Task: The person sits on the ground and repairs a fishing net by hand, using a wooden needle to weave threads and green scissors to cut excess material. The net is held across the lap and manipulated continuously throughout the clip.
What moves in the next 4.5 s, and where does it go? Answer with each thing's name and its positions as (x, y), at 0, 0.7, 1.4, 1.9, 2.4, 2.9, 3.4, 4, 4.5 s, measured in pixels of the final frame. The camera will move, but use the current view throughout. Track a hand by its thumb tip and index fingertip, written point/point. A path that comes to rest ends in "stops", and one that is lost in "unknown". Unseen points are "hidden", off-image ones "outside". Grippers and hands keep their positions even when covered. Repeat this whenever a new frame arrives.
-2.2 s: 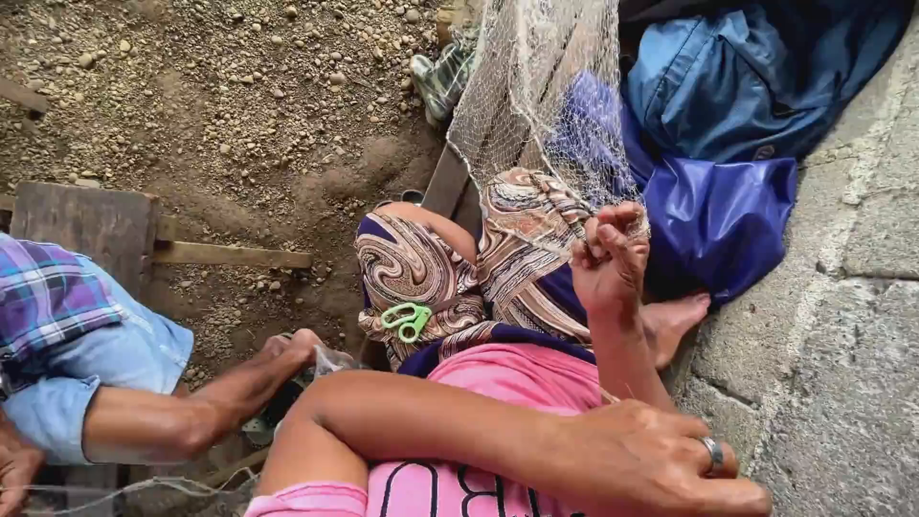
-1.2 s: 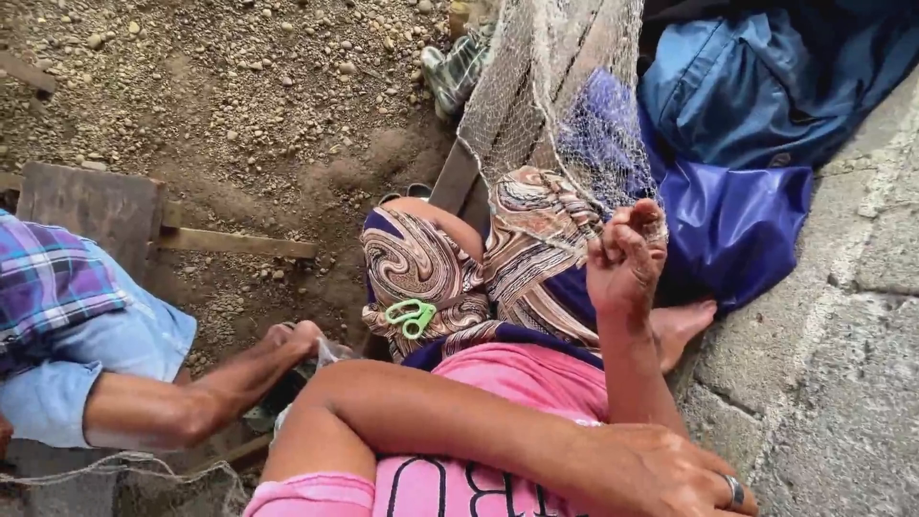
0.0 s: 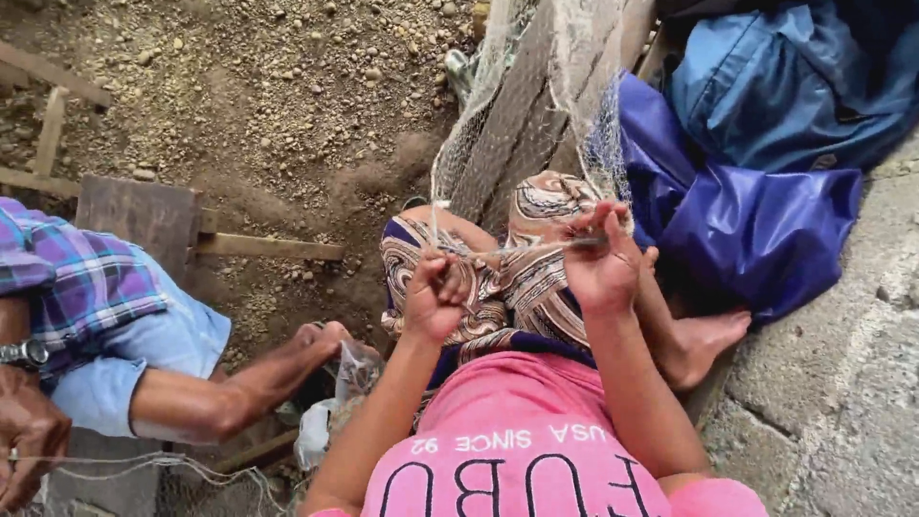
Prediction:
white fishing net: (538, 115) (554, 133) (585, 123) (576, 126) (576, 126) (568, 126) (569, 121) (564, 128) (568, 132)
green scissors: (424, 323) (424, 323) (424, 323) (424, 323) (424, 323) (424, 323) (424, 323) (431, 325) (481, 258)
left hand: (442, 262)/(438, 258) (491, 256)/(489, 252) (455, 267)/(468, 272) (521, 337)/(536, 319) (570, 362)/(565, 356) (451, 339)/(449, 367) (536, 348)/(539, 329) (432, 335)/(429, 323) (486, 277)/(482, 258)
right hand: (613, 215)/(621, 211) (613, 219)/(606, 213) (659, 210)/(647, 214) (644, 208)/(634, 208) (636, 199)/(629, 199) (618, 200)/(611, 204) (632, 198)/(625, 202) (628, 202)/(621, 205) (627, 206)/(620, 208)

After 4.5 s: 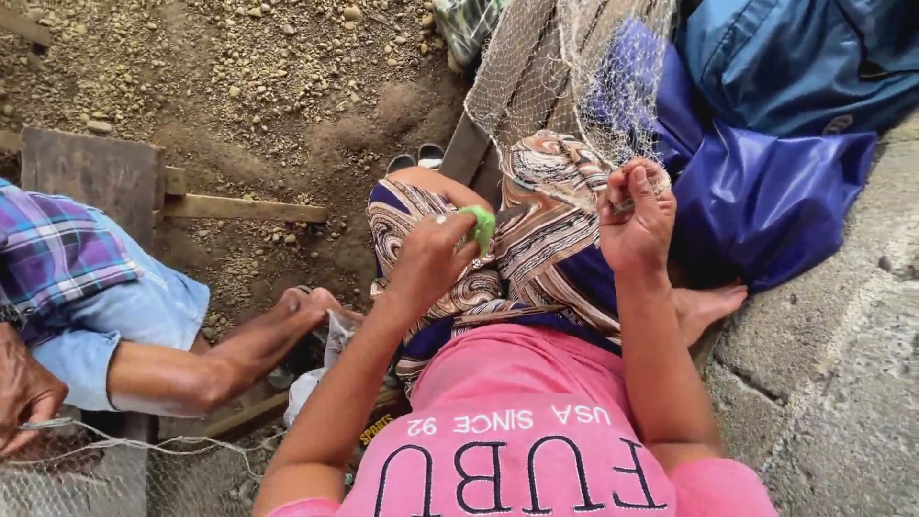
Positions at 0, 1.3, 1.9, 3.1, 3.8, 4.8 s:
green scissors: (478, 227) (564, 178) (557, 186) (441, 282) (423, 302) (429, 299)
left hand: (483, 247)/(479, 226) (550, 185)/(544, 175) (543, 197)/(541, 187) (424, 306)/(427, 305) (501, 329)/(504, 308) (426, 272)/(429, 278)
right hand: (639, 170)/(631, 172) (635, 169)/(623, 175) (638, 169)/(626, 176) (657, 155)/(654, 154) (660, 156)/(660, 154) (689, 159)/(695, 161)

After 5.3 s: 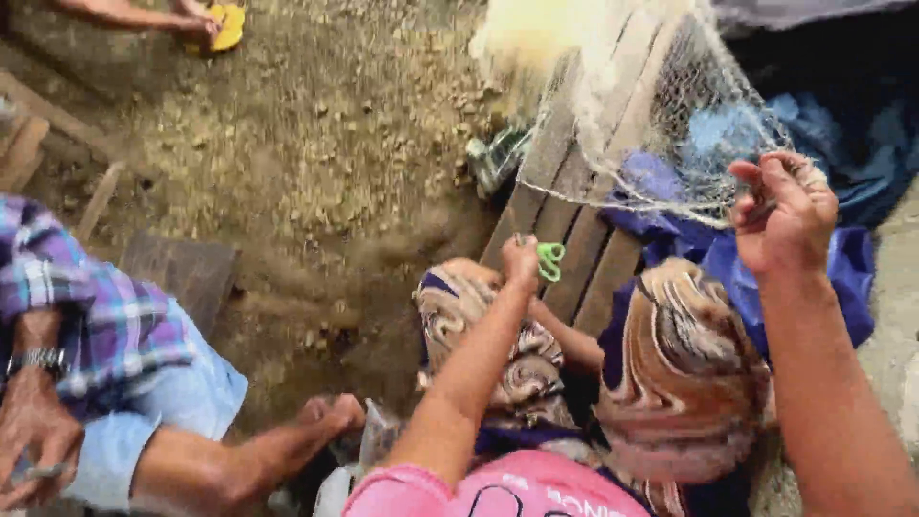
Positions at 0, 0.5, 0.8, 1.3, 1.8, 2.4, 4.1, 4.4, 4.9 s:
white fishing net: (632, 108) (683, 112) (693, 152) (696, 187) (667, 274) (686, 289) (794, 314) stops
wooden netting needle: hidden hidden hidden hidden hidden hidden (692, 383) (680, 403) (667, 399)
left hand: (531, 237)/(532, 241) (523, 248)/(513, 243) (587, 202)/(629, 222) (444, 251)/(455, 239) (453, 428)/(466, 409) (530, 407)/(536, 425) (694, 401)/(694, 395) (674, 419)/(671, 407) (660, 412)/(661, 402)
right hand: (765, 162)/(773, 162) (873, 150)/(878, 155) outside outside outside (850, 365)/(835, 367) (692, 288)/(666, 285) (658, 310)/(637, 303) (814, 378)/(790, 364)

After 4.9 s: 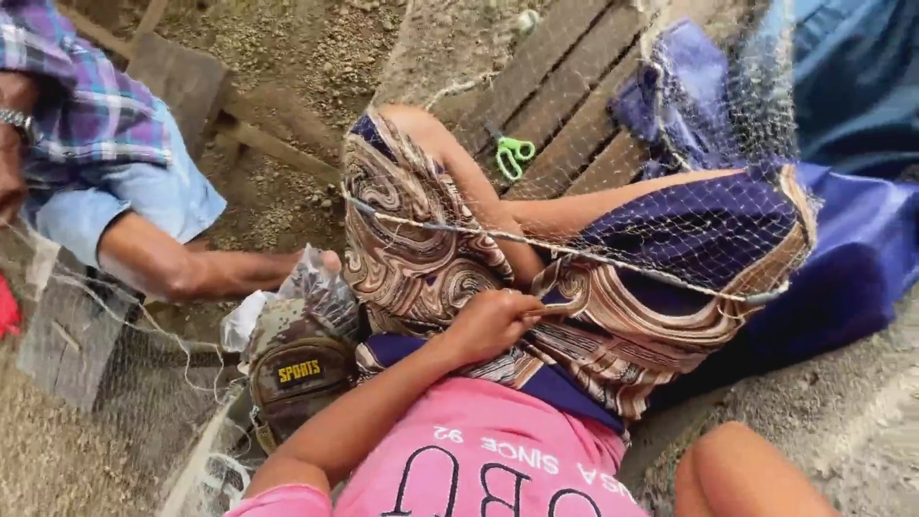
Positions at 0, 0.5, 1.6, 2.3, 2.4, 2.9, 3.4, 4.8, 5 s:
white fishing net: (574, 144) (574, 144) (585, 68) (593, 59) (591, 56) (594, 71) (589, 83) (580, 77) (580, 73)
wooden netting needle: (551, 309) (559, 284) (618, 130) (661, 119) (690, 114) (780, 202) (777, 222) (656, 156) (652, 152)
left hand: (536, 318)/(546, 311) (568, 304)/(575, 269) (581, 149)/(599, 134) (615, 139)/(646, 119) (638, 135)/(673, 114) (835, 248)/(828, 247) (896, 321)/(893, 321) (594, 186)/(622, 161) (597, 182)/(622, 157)

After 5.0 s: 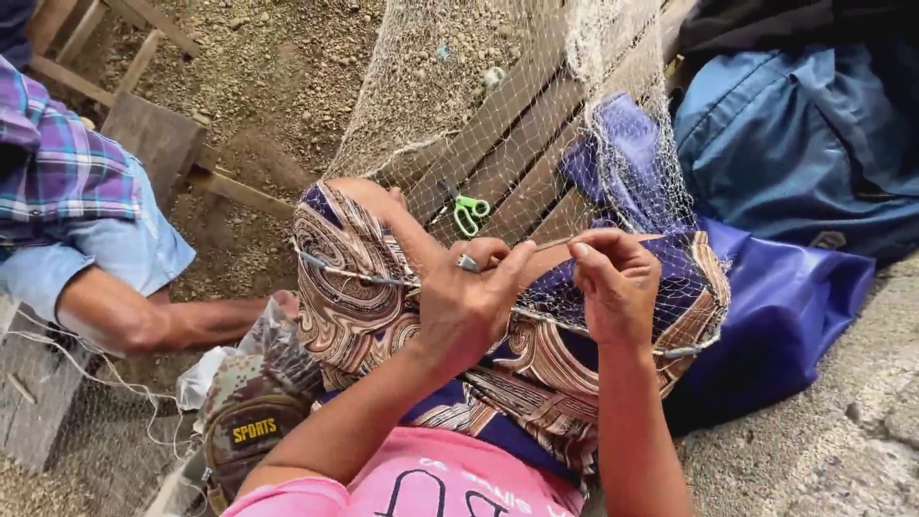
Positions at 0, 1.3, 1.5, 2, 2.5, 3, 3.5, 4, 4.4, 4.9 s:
white fishing net: (514, 151) (530, 150) (531, 152) (523, 158) (521, 168) (520, 168) (527, 162) (520, 159) (522, 162) (519, 168)
wooden netting needle: (560, 243) (556, 253) (550, 246) (519, 289) (474, 360) (518, 274) (571, 251) (611, 248) (544, 212) (616, 331)
left hand: (513, 268)/(533, 247) (521, 271)/(541, 261) (514, 247)/(535, 240) (557, 365)/(580, 380) (450, 359)/(469, 337) (479, 299)/(503, 271) (510, 273)/(534, 258) (563, 256)/(594, 244) (607, 268)/(618, 262) (728, 428)/(726, 430)
right hand: (573, 243)/(573, 236) (554, 252)/(554, 250) (558, 255)/(558, 250) (544, 267)/(539, 267) (542, 268)/(534, 270) (553, 270)/(551, 265) (570, 261)/(572, 259) (573, 263)/(576, 255) (593, 267)/(595, 272) (574, 246)/(580, 232)

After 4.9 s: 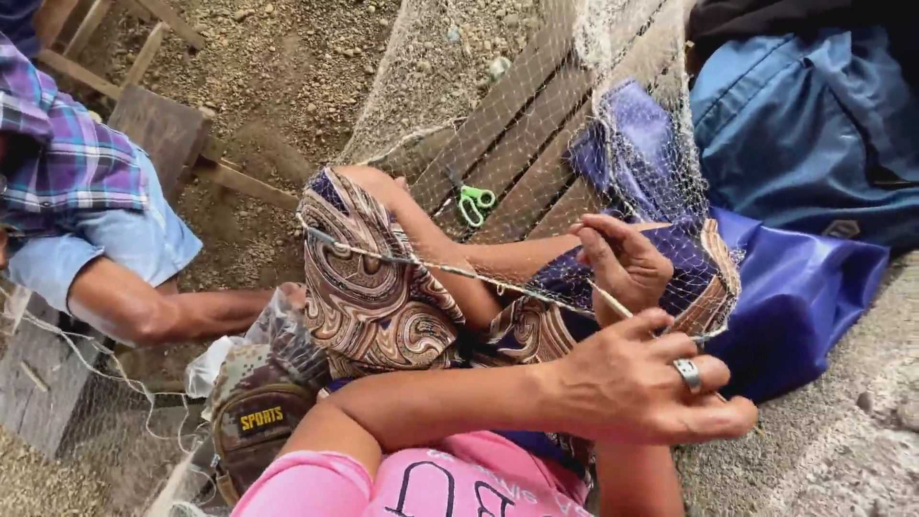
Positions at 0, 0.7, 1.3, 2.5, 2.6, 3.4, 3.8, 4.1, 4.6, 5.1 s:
wooden netting needle: (626, 313) (645, 372) (675, 411) (616, 234) (623, 234) (462, 191) (550, 278) (537, 323) (521, 379) hidden
left hand: (740, 408)/(738, 411) (767, 486)/(779, 491) outside/(788, 508) (588, 244)/(595, 229) (603, 238)/(605, 227) (537, 256)/(564, 251) (590, 375)/(595, 390) (516, 421)/(537, 421) (515, 380)/(526, 383) (514, 393)/(524, 398)
right hand: (583, 230)/(589, 216) (591, 226)/(583, 222) (583, 233)/(576, 231) (574, 252)/(575, 255) (570, 250)/(572, 258) (577, 254)/(575, 245) (569, 253)/(568, 250) (564, 254)/(559, 251) (566, 269)/(564, 263) (555, 261)/(550, 256)

